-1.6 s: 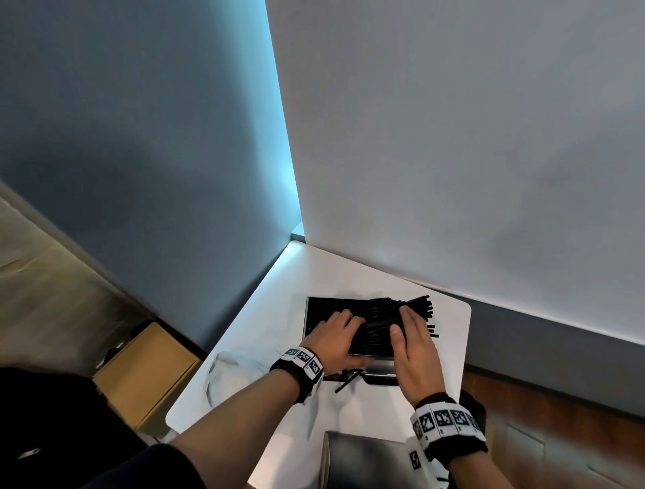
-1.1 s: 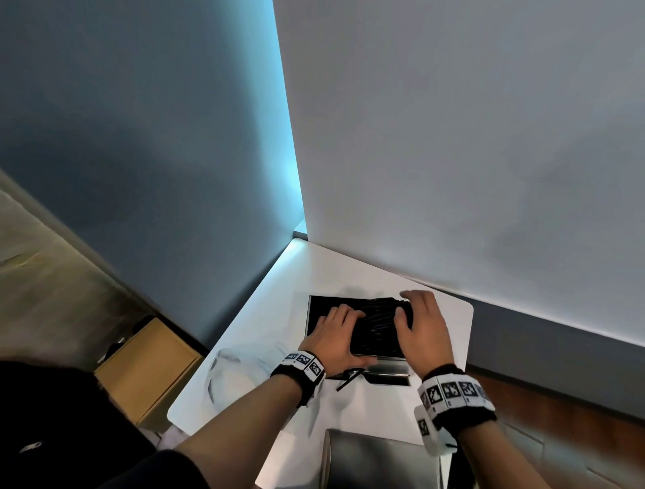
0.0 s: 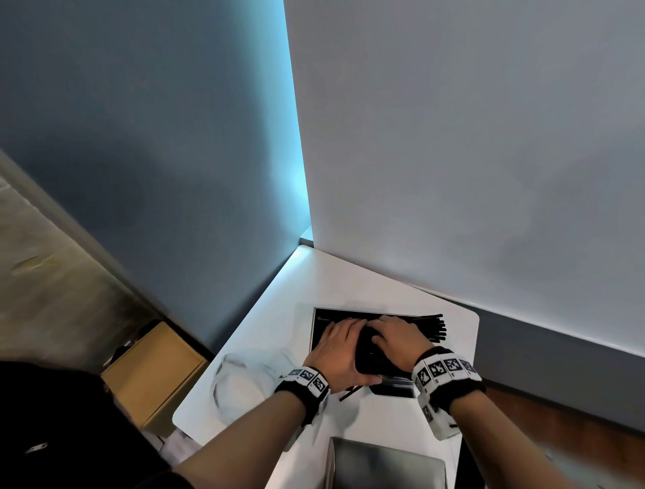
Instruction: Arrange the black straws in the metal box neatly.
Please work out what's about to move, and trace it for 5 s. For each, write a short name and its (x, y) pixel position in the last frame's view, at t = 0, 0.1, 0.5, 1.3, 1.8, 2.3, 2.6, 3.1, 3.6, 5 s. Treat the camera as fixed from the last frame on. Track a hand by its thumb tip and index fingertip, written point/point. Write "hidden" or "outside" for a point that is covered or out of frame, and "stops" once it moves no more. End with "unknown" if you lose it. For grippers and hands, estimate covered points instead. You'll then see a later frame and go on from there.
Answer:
bundle of black straws: (375, 341) (374, 339) (378, 334) (385, 341) (381, 342) (380, 339) (381, 337) (391, 334) (392, 335) (384, 343)
left hand: (380, 377)/(364, 319) (379, 376)/(365, 321) (380, 365)/(366, 323) (378, 378)/(371, 332) (377, 380)/(370, 335) (380, 371)/(365, 313) (380, 367)/(370, 312) (386, 363)/(384, 312) (387, 360)/(383, 317) (379, 375)/(369, 333)
right hand: (374, 335)/(366, 321) (378, 336)/(365, 324) (393, 312)/(388, 307) (420, 313)/(424, 315) (393, 312)/(396, 319) (400, 316)/(397, 322) (402, 313)/(396, 319) (413, 309)/(404, 315) (423, 304)/(417, 303) (417, 320)/(417, 335)

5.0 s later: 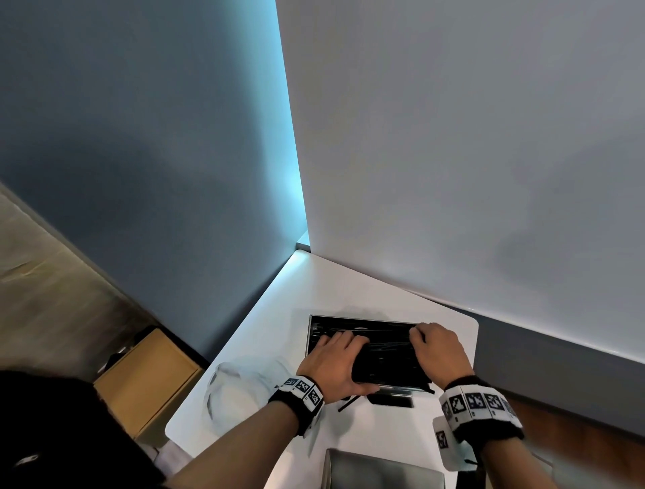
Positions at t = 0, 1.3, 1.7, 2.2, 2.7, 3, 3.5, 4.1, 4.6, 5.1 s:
bundle of black straws: (381, 353) (386, 349) (389, 343) (374, 343) (383, 343) (383, 343) (382, 338) stops
single black straw: (349, 403) (349, 403) (349, 403) (349, 403) (349, 403) (343, 408) (341, 415) (342, 420) (346, 422) (362, 423)
left hand: (377, 387)/(366, 342) (375, 378)/(372, 323) (378, 368)/(376, 330) (374, 367)/(368, 317) (377, 373)/(366, 313) stops
right hand: (415, 330)/(415, 345) (398, 330)/(384, 328) (413, 309)/(406, 310) (389, 323)/(387, 317) (412, 359)/(419, 359) (399, 378)/(403, 361) (392, 367)/(393, 355) (391, 363)/(389, 356) (382, 376)/(383, 363) (405, 366)/(397, 364)

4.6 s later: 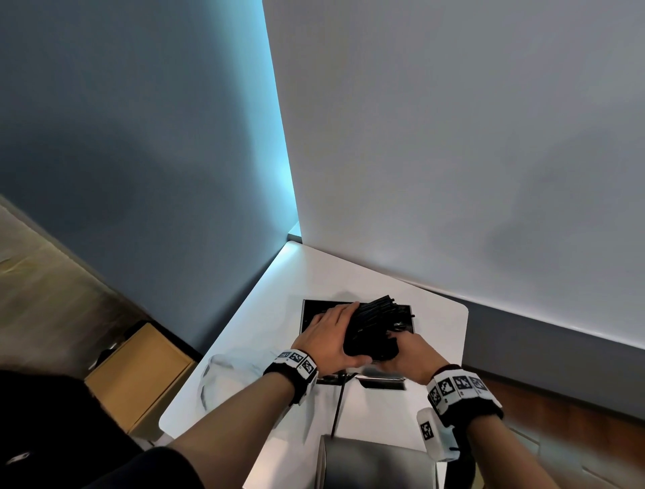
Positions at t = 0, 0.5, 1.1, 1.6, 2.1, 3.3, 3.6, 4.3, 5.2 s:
bundle of black straws: (373, 328) (374, 325) (377, 324) (377, 326) (375, 324) (368, 331) (367, 328) (355, 325) (368, 330)
single black straw: (339, 408) (355, 408) (358, 406) (367, 403) hidden hidden hidden hidden hidden
left hand: (370, 358)/(356, 301) (368, 359)/(357, 297) (367, 353)/(366, 297) (365, 353)/(365, 301) (364, 355)/(364, 298) (369, 353)/(367, 310) (369, 350)/(366, 311) (384, 354)/(385, 313) (347, 349)/(377, 309)
right hand: (374, 363)/(375, 351) (397, 353)/(388, 350) (393, 349)/(388, 345) (389, 355)/(390, 345) (393, 351)/(386, 344) (398, 316)/(405, 304) (401, 312)/(403, 301) (396, 321)/(399, 307) (401, 314)/(405, 300)

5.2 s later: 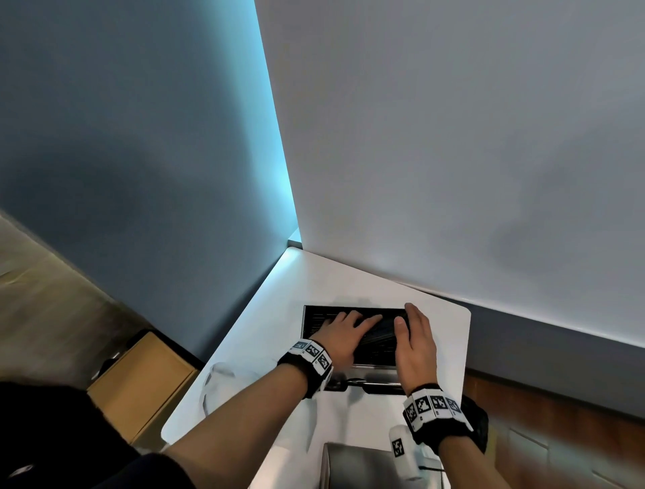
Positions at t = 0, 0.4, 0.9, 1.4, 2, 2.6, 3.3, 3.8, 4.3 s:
bundle of black straws: (369, 335) (367, 335) (361, 336) (359, 340) (359, 346) (358, 351) (357, 352) (358, 364) (359, 366)
open metal box: (361, 348) (361, 348) (361, 348) (358, 348) (359, 352) (359, 354) (358, 354) (360, 361) (361, 361)
left hand: (348, 355)/(378, 313) (373, 361)/(374, 319) (369, 376)/(359, 319) (367, 378)/(355, 321) (366, 383)/(354, 340) (368, 388)/(355, 339) (368, 386)/(354, 334) (365, 402)/(348, 360) (367, 401)/(351, 345)
right hand: (401, 319)/(405, 305) (391, 332)/(396, 317) (370, 328)/(369, 326) (368, 346)/(373, 349) (370, 357)/(370, 348) (366, 358)/(366, 352) (360, 345)/(360, 344) (354, 354)/(351, 335) (359, 348)/(357, 345)

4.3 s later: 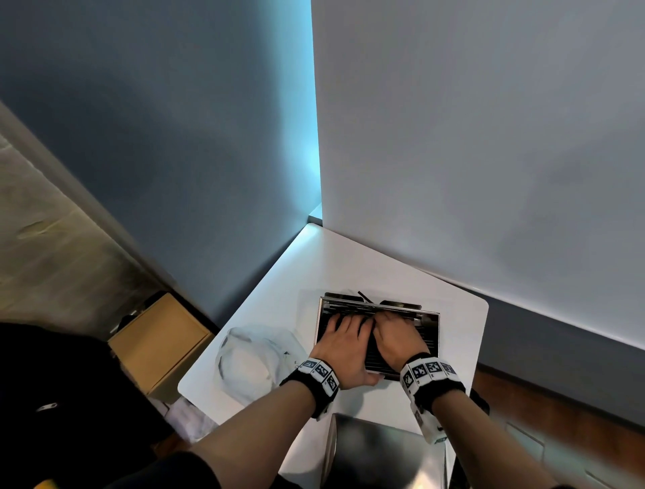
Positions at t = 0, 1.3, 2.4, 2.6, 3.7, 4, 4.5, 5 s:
right hand: (377, 327)/(374, 324) (380, 319)/(372, 313) (376, 323)/(374, 327) (374, 322)/(366, 324) (379, 317)/(375, 324) (375, 325)/(376, 327) (382, 322)/(381, 319) (378, 334)/(387, 319)

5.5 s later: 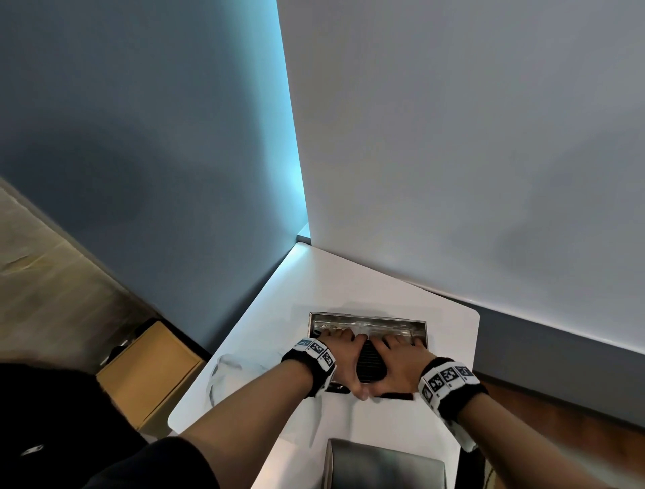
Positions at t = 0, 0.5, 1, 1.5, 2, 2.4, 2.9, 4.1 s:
left hand: (365, 398)/(362, 343) (364, 394)/(361, 344) (369, 403)/(358, 355) (368, 394)/(355, 356) (367, 392)/(357, 351) (367, 390)/(358, 348) (370, 395)/(359, 350) (368, 397)/(359, 357)
right hand: (367, 392)/(371, 336) (374, 394)/(371, 342) (369, 402)/(369, 357) (377, 393)/(372, 354) (373, 391)/(370, 349) (371, 391)/(369, 346) (368, 395)/(370, 343) (381, 394)/(375, 358)

